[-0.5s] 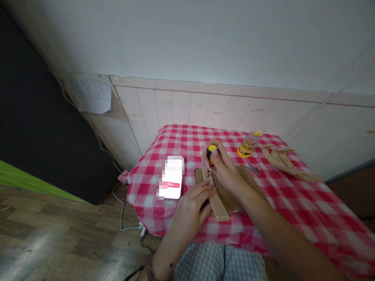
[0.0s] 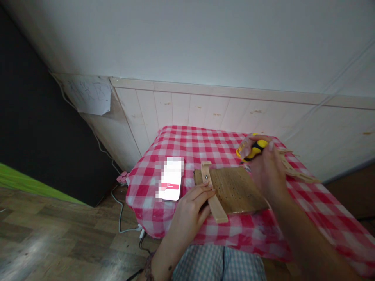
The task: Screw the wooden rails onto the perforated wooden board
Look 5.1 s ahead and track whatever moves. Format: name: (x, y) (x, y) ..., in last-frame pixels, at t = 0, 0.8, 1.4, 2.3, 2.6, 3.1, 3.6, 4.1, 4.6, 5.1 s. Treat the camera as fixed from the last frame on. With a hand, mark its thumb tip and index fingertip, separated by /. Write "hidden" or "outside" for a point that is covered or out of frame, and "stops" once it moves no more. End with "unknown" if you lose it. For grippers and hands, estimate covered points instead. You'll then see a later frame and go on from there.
yellow and black screwdriver: (255, 150) (267, 180) (267, 180) (267, 180) (267, 180) (264, 177) (262, 174) (229, 156) (213, 159) (213, 158)
right hand: (263, 141)/(247, 141) (209, 174)/(212, 172) (213, 173)/(208, 174) (211, 177)/(207, 180) (210, 176)/(206, 179) (232, 165)/(234, 168) (261, 173)/(263, 176) (225, 156)/(222, 143) (213, 158)/(205, 148) (214, 156)/(205, 146)

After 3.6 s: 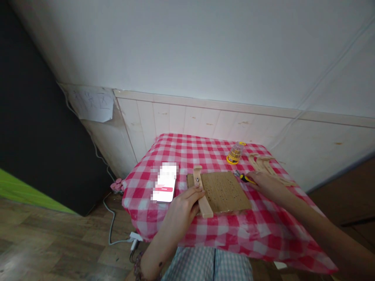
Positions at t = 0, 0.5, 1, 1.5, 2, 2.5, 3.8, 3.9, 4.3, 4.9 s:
yellow and black screwdriver: (248, 179) (212, 160) (201, 162) (201, 161) (203, 160) (204, 161) (198, 162) stops
right hand: (247, 178)/(249, 181) (212, 160)/(210, 150) (202, 162)/(196, 154) (204, 161)/(196, 152) (206, 159)/(199, 150) (205, 161)/(199, 152) (193, 162)/(191, 159) (192, 161)/(191, 159) (197, 156)/(193, 160) (199, 149)/(185, 156)

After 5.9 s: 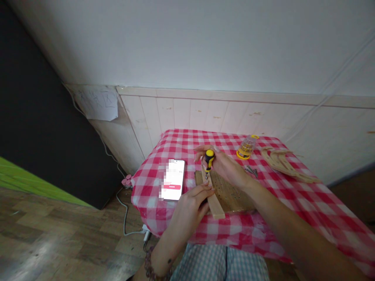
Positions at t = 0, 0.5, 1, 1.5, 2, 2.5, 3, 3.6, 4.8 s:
yellow and black screwdriver: (209, 160) (205, 161) (202, 161) (207, 159) (204, 160) (203, 164) (199, 162) stops
right hand: (212, 144)/(194, 154) (195, 157)/(200, 158) (202, 151)/(196, 162) (201, 152)/(205, 153) (206, 152)/(197, 156) (204, 153)/(191, 158) (197, 155)/(194, 160) (202, 151)/(193, 160) (198, 158)/(195, 160)

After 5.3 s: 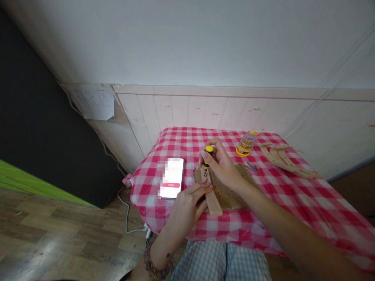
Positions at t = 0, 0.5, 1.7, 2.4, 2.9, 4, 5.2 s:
right hand: (202, 151)/(205, 149) (198, 153)/(196, 156) (201, 149)/(201, 151) (199, 154)/(200, 156) (205, 149)/(195, 162) (203, 153)/(199, 156) (206, 155)/(200, 157)

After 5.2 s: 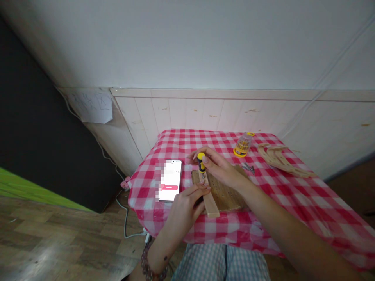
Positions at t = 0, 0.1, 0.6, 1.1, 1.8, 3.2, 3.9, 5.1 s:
right hand: (202, 157)/(196, 159) (200, 157)/(197, 157) (203, 157)/(196, 159) (207, 151)/(191, 156) (207, 150)/(190, 156) (208, 152)/(190, 160) (206, 152)/(190, 163) (209, 155)/(192, 162)

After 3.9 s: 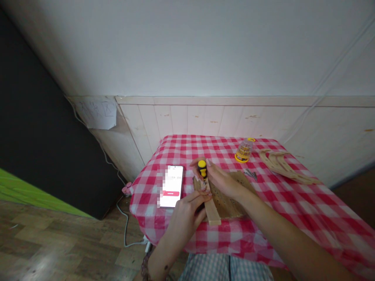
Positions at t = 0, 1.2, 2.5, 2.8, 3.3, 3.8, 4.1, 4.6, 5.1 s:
left hand: (201, 206)/(212, 197) (201, 206)/(213, 197) (202, 206)/(212, 197) (201, 206)/(212, 198) (198, 203)/(213, 197) (200, 205)/(213, 198) (201, 211)/(214, 197) (198, 217)/(213, 196) (219, 222)/(213, 198)
right hand: (207, 158)/(191, 169) (209, 161)/(193, 169) (206, 165)/(189, 172) (200, 170)/(195, 173) (204, 164)/(195, 170) (200, 162)/(196, 166) (209, 156)/(197, 167) (205, 160)/(197, 166) (205, 161)/(193, 162)

